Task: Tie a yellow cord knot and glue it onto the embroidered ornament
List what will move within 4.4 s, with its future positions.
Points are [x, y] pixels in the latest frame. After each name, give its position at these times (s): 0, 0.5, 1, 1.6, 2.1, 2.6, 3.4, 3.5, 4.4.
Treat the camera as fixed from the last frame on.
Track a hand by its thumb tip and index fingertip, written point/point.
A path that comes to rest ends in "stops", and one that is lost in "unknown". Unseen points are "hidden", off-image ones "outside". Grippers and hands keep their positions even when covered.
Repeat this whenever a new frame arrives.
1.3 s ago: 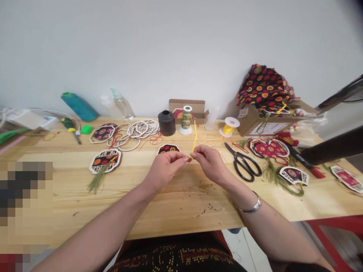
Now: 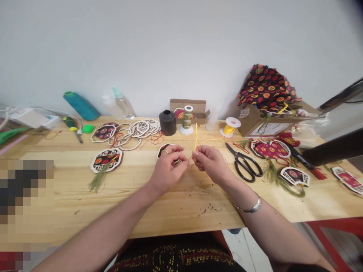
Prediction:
yellow cord: [195, 150] [192, 151] [191, 153] [191, 153] [191, 153] [192, 153] [184, 150] [184, 152] [190, 151]
left hand: [189, 161]/[188, 164] [190, 163]/[192, 155] [190, 163]/[192, 154] [191, 160]/[191, 163] [190, 160]/[192, 161] [191, 160]/[194, 160] [185, 153]/[186, 155] [185, 153]/[186, 155] [190, 157]/[192, 157]
right hand: [191, 151]/[197, 158] [190, 155]/[193, 161] [189, 157]/[192, 162] [189, 157]/[193, 161] [189, 157]/[193, 161] [188, 157]/[194, 161] [190, 156]/[192, 162] [186, 162]/[186, 165] [188, 154]/[190, 156]

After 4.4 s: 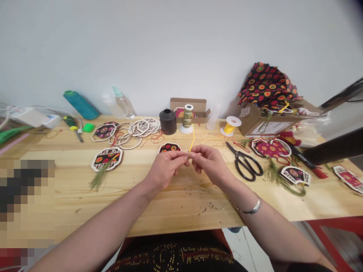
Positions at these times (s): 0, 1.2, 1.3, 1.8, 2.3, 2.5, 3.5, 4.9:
left hand: [190, 156]/[192, 156] [191, 158]/[192, 159] [191, 158]/[192, 159] [191, 159]/[193, 160] [192, 161]/[192, 162] [193, 166]/[193, 167] [194, 162]/[193, 159] [190, 157]/[191, 158]
right hand: [188, 153]/[190, 155] [190, 152]/[193, 159] [191, 151]/[192, 159] [191, 155]/[194, 159] [195, 150]/[196, 156] [194, 150]/[197, 154] [189, 157]/[191, 161] [191, 152]/[191, 158]

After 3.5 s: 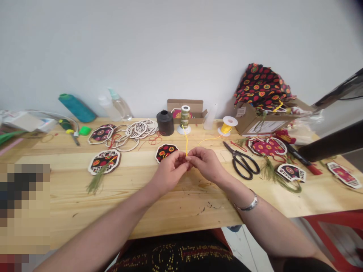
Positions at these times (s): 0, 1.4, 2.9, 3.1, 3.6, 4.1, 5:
left hand: [192, 163]/[191, 160] [187, 157]/[189, 158] [188, 157]/[189, 158] [189, 158]/[189, 162] [187, 157]/[186, 162] [188, 158]/[189, 161] [192, 165]/[191, 167]
right hand: [187, 158]/[188, 161] [189, 153]/[189, 158] [187, 153]/[190, 157] [187, 153]/[194, 159] [185, 156]/[186, 158] [188, 154]/[189, 158] [191, 151]/[193, 157]

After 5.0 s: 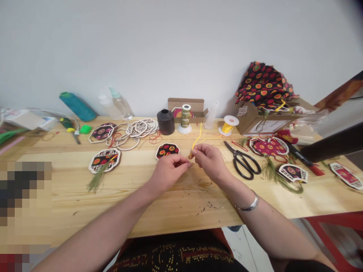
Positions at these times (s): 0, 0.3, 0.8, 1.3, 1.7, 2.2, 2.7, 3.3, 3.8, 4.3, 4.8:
yellow cord: [192, 150] [192, 149] [189, 151] [189, 151] [188, 151] [186, 152] [182, 150] [184, 149] [190, 150] stops
left hand: [192, 164]/[191, 167] [189, 163]/[190, 166] [191, 163]/[191, 152] [189, 159]/[190, 159] [188, 159]/[189, 159] [187, 156]/[187, 158] [183, 152]/[184, 153] [184, 152]/[184, 154] [188, 157]/[189, 158] [189, 158]/[189, 163] [189, 159]/[189, 163]
right hand: [191, 150]/[193, 156] [190, 150]/[193, 156] [188, 154]/[189, 158] stops

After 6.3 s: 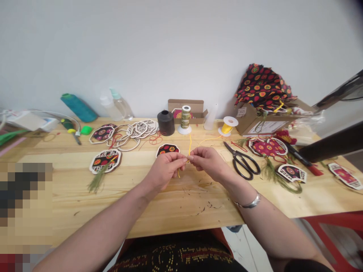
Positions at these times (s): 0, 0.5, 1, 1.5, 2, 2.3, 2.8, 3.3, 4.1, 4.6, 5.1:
left hand: [189, 159]/[187, 164] [189, 158]/[187, 162] [189, 159]/[189, 162] [188, 164]/[194, 164] [188, 165]/[192, 164] [189, 161]/[189, 148] [187, 162]/[189, 154] [185, 163]/[190, 162] [189, 160]/[189, 160] [189, 161]/[190, 161] [186, 154]/[184, 157]
right hand: [186, 156]/[191, 161] [188, 155]/[193, 162] [191, 152]/[195, 158] [192, 150]/[195, 156] [191, 150]/[196, 155] [188, 153]/[193, 158] [188, 157]/[190, 160] [187, 157]/[189, 161] [186, 155]/[192, 159] stops

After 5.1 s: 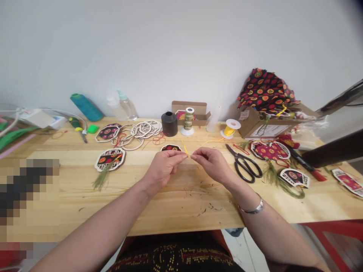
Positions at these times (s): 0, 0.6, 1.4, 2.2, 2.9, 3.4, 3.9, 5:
yellow cord: [187, 153] [186, 154] [194, 152] [193, 153] [193, 153] [194, 152] [196, 151] [192, 153]
left hand: [189, 155]/[187, 158] [188, 153]/[188, 155] [191, 158]/[191, 160] [190, 158]/[191, 159] [191, 158]/[190, 160] [190, 157]/[189, 163] [189, 161]/[192, 162] [190, 162]/[194, 158]
right hand: [192, 156]/[193, 161] [187, 167]/[186, 170] [190, 155]/[194, 159] [191, 155]/[192, 159] [191, 159]/[189, 161] [193, 157]/[195, 162] [196, 153]/[196, 159] [193, 159]/[192, 164]

